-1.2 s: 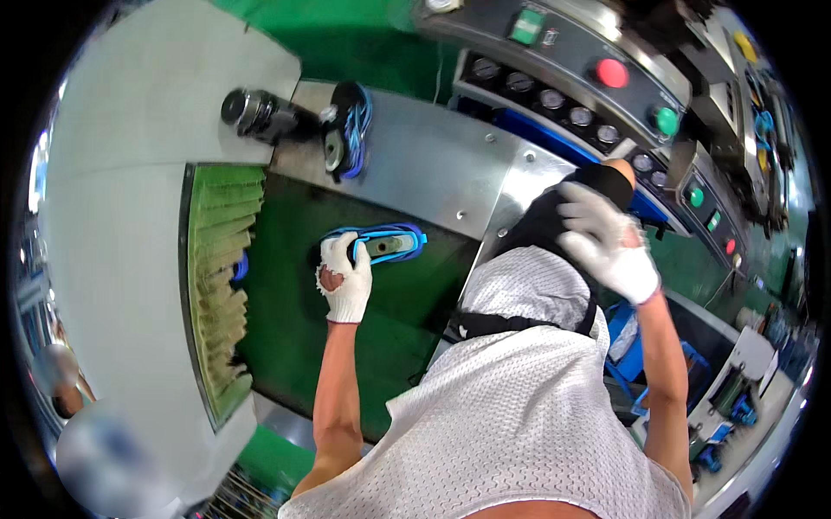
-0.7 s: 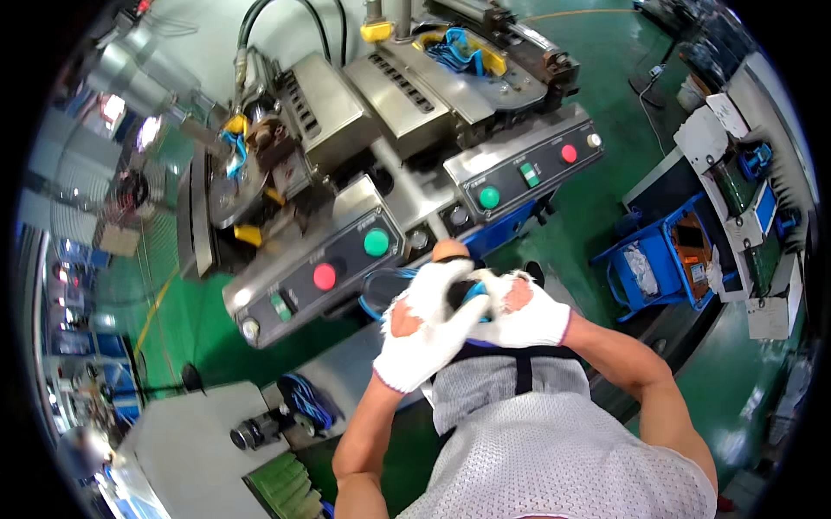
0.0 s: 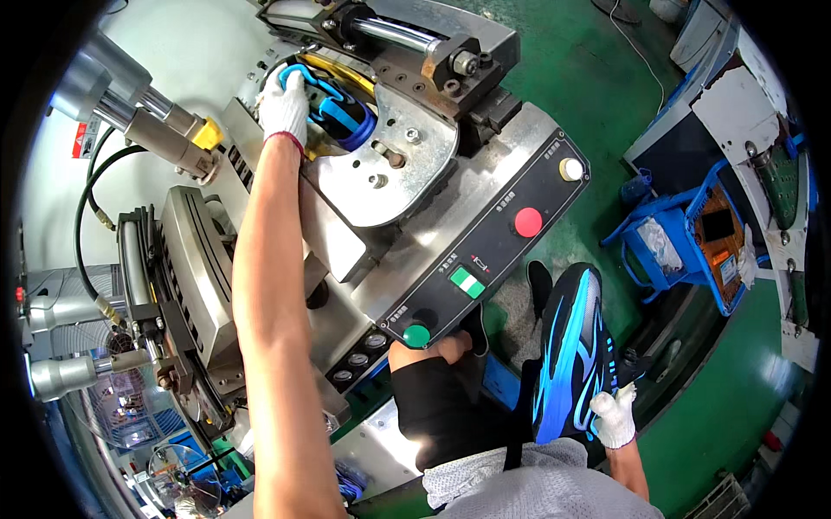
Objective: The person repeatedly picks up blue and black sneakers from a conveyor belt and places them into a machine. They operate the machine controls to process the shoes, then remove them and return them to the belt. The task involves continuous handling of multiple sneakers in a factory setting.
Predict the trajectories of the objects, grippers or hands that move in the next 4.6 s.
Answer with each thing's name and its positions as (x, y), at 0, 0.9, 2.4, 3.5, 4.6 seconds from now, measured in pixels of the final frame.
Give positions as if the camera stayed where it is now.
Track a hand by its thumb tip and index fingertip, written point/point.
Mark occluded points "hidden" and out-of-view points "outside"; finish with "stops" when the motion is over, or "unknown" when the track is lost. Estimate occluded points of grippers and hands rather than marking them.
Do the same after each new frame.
blue and black sneaker: (574, 350) (294, 105) (247, 77) stops
blue and black sneaker: (332, 108) (400, 430) (662, 415) hidden hidden
left hand: (300, 73)/(288, 66) (407, 453)/(412, 442) (640, 514)/(687, 508) (396, 473)/(394, 469) outside
right hand: (585, 400)/(600, 400) (261, 104)/(322, 56) (583, 459)/(663, 425) (673, 284)/(688, 264) (446, 379)/(432, 349)

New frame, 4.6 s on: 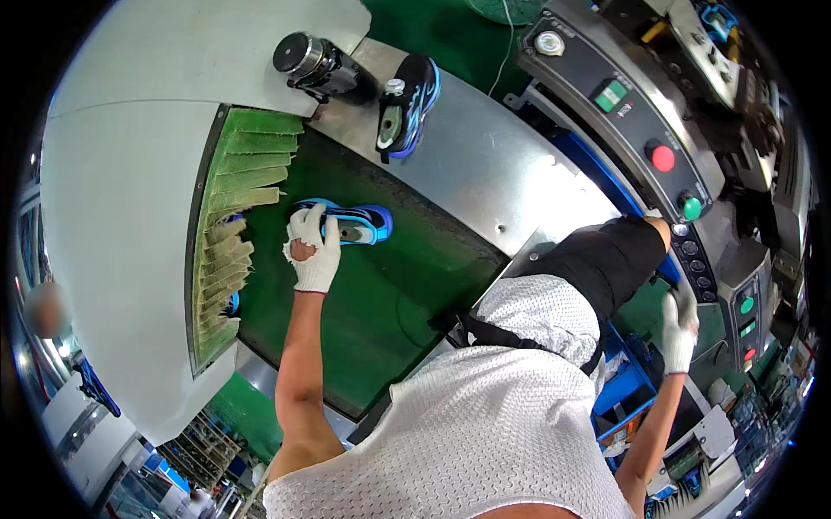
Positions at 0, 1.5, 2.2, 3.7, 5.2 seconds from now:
blue and black sneaker: (343, 223) (673, 326) hidden hidden hidden
blue and black sneaker: hidden outside (472, 142) (556, 205) hidden
right hand: (670, 299)/(683, 282) (646, 375)/(644, 356) (779, 162)/(772, 145) (604, 302)/(652, 243) (675, 409)/(674, 413)

